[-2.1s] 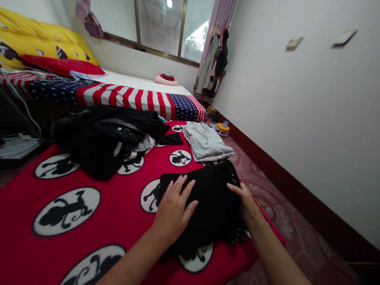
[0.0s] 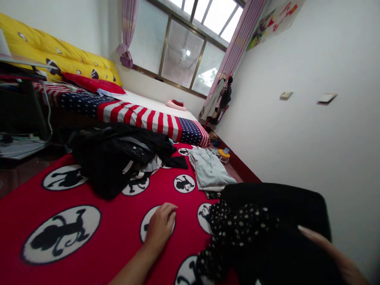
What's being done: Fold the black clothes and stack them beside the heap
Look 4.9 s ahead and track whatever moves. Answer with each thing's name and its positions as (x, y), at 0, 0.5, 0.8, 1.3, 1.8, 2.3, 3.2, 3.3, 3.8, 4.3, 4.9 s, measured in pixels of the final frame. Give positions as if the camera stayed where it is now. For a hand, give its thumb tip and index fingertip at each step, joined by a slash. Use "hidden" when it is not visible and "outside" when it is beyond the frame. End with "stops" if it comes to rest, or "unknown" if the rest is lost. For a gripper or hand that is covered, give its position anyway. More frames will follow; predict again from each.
black top with polka-dot sleeves: (229, 157) (239, 124) (211, 168) (212, 166) (212, 166) (212, 166) (214, 164) (215, 167) stops
left hand: (178, 211)/(183, 208) (178, 216)/(184, 219) (179, 216)/(185, 220) (176, 215)/(184, 213) (175, 217)/(183, 209) (174, 217)/(183, 209) (178, 216)/(184, 218) stops

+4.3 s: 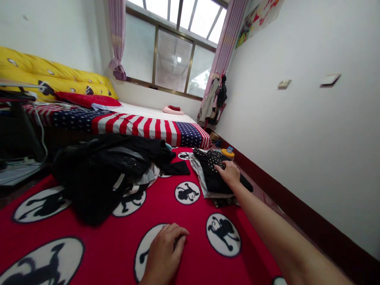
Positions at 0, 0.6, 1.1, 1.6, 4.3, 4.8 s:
black top with polka-dot sleeves: (217, 170) (219, 170) (216, 175) (224, 174) stops
plain black long-sleeved shirt: (108, 172) (108, 172) (108, 172) (108, 172) (147, 250) outside
left hand: (182, 236)/(189, 238) (182, 236)/(189, 239) (183, 236)/(190, 238) (182, 237)/(190, 238) (119, 244)/(124, 212) outside
right hand: (216, 166)/(222, 163) (236, 166)/(237, 166) (212, 166)/(215, 161) (207, 168)/(205, 169) unknown

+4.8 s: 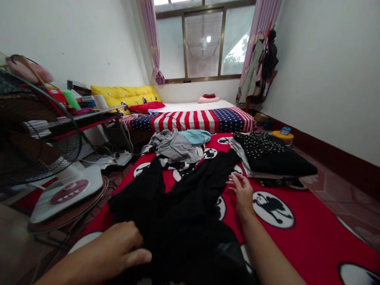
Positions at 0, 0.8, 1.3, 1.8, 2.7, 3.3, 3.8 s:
plain black long-sleeved shirt: (181, 226) (181, 225) (193, 161) (190, 166) (187, 217) (193, 224) (196, 222)
left hand: (149, 245)/(136, 253) (170, 216)/(178, 200) (180, 131)/(171, 113) (188, 198)/(196, 177) (133, 269)/(145, 255) (190, 191)/(194, 182) (192, 191)/(193, 180)
right hand: (231, 175)/(233, 174) (209, 213)/(208, 208) (250, 176)/(253, 171) (243, 177)/(246, 172) (241, 191)/(231, 197) (233, 194)/(226, 183) (255, 193)/(250, 187)

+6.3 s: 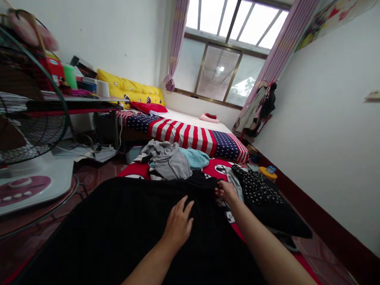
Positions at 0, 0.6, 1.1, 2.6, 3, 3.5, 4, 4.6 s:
plain black long-sleeved shirt: (154, 234) (157, 241) (154, 241) (155, 259) (158, 260) (145, 280) outside outside
left hand: (188, 218)/(194, 201) (190, 215)/(190, 194) (195, 216)/(194, 194) outside outside outside (121, 255)/(125, 225) (117, 242)/(116, 221)
right hand: (218, 172)/(216, 172) (202, 191)/(207, 180) (219, 186)/(219, 185) (255, 275)/(257, 273) outside/(265, 272) (217, 253)/(216, 247) (217, 254)/(221, 230) (227, 244)/(229, 225)

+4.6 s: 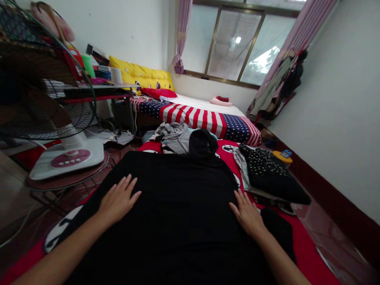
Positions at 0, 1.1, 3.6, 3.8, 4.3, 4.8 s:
plain black long-sleeved shirt: (178, 218) (178, 218) (172, 192) (172, 195) (170, 194) (174, 194)
left hand: (142, 193)/(140, 181) (150, 168)/(150, 160) unknown
right hand: (228, 203)/(232, 191) (211, 180)/(214, 171) (280, 144)/(277, 140) (249, 166)/(252, 164) (256, 232)/(247, 226) (254, 228)/(259, 245)

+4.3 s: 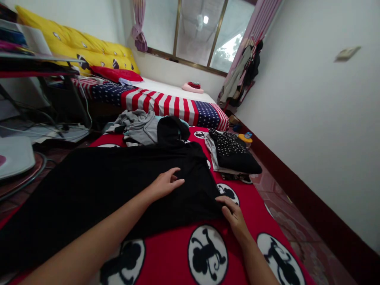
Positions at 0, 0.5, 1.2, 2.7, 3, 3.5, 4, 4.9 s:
plain black long-sleeved shirt: (137, 190) (139, 189) (148, 188) (147, 187) (149, 184) (138, 187) (125, 192) (121, 197)
left hand: (183, 181)/(180, 170) (189, 167)/(191, 155) (151, 187)/(154, 181) (24, 226)/(11, 211) (31, 205)/(28, 193) (131, 214)/(140, 200) (170, 196)/(175, 191) (171, 196)/(178, 187)
right hand: (221, 206)/(215, 203) (220, 202)/(225, 215) (220, 205)/(223, 206) (160, 199)/(159, 198) (158, 192)/(156, 190) (157, 202)/(154, 204) (209, 200)/(212, 197) (196, 156)/(198, 156)

